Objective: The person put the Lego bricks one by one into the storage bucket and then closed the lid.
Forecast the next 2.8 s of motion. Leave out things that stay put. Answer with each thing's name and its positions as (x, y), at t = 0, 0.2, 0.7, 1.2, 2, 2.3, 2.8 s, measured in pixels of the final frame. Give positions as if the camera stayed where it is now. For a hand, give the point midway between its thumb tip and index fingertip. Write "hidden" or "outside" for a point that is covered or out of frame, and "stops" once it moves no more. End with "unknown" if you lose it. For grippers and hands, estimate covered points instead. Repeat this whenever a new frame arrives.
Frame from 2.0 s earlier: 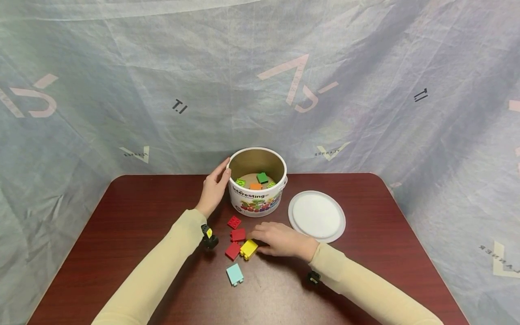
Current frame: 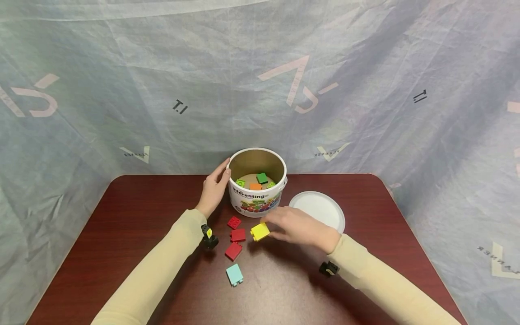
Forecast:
yellow Lego brick: (260, 232) (261, 226) (263, 213) (264, 200) (267, 182) (266, 175) (260, 165)
right hand: (266, 230) (267, 225) (270, 213) (271, 198) (274, 183) (274, 174) (267, 165)

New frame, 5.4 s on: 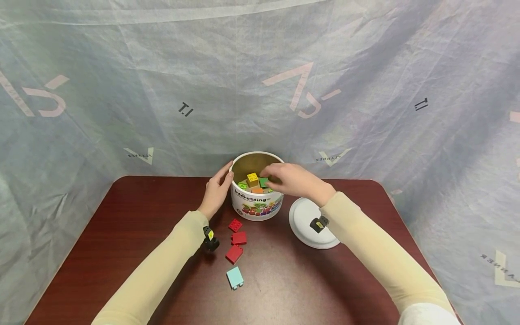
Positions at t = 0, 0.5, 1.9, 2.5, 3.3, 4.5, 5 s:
right hand: (264, 182) (266, 190) (250, 234) (243, 254) (240, 271) (239, 275) (236, 279)

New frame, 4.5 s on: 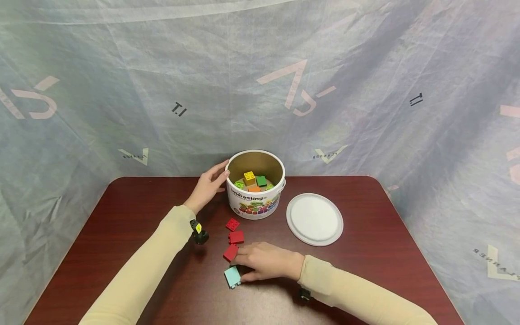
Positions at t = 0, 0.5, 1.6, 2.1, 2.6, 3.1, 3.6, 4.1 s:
light blue Lego brick: (232, 277) (232, 277) (238, 267) (249, 230) (253, 195) (255, 174) (258, 169) (251, 184)
right hand: (236, 274) (234, 279) (241, 268) (252, 230) (257, 196) (257, 176) (260, 170) (263, 168)

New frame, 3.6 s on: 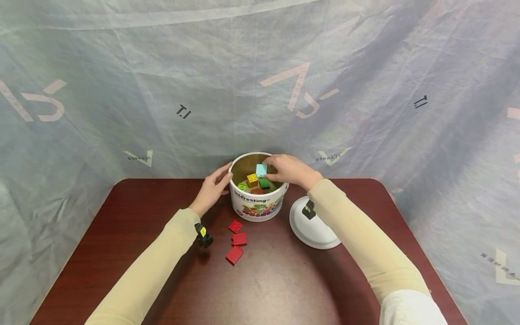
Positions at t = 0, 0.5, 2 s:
light blue Lego brick: (262, 171) (254, 186) (254, 186)
right hand: (264, 172) (266, 170) (281, 171)

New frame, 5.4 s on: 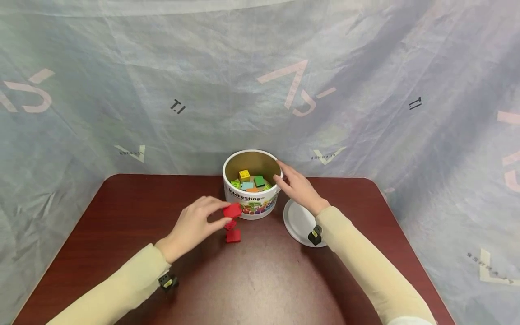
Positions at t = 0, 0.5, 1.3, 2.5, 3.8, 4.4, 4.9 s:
red Lego brick: (232, 210) (237, 173) (248, 166) (249, 185) stops
left hand: (230, 214) (237, 174) (247, 166) (220, 184) (229, 223) (229, 224) (225, 220)

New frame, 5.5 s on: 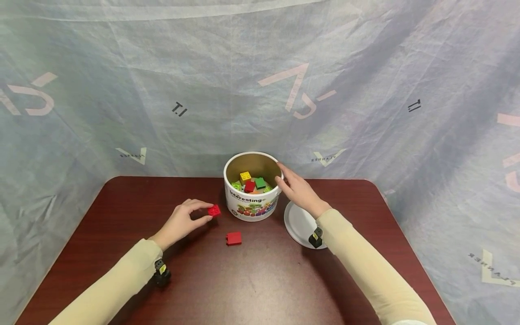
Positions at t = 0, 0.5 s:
small red Lego brick: (214, 211) (214, 193)
left hand: (213, 212) (212, 196)

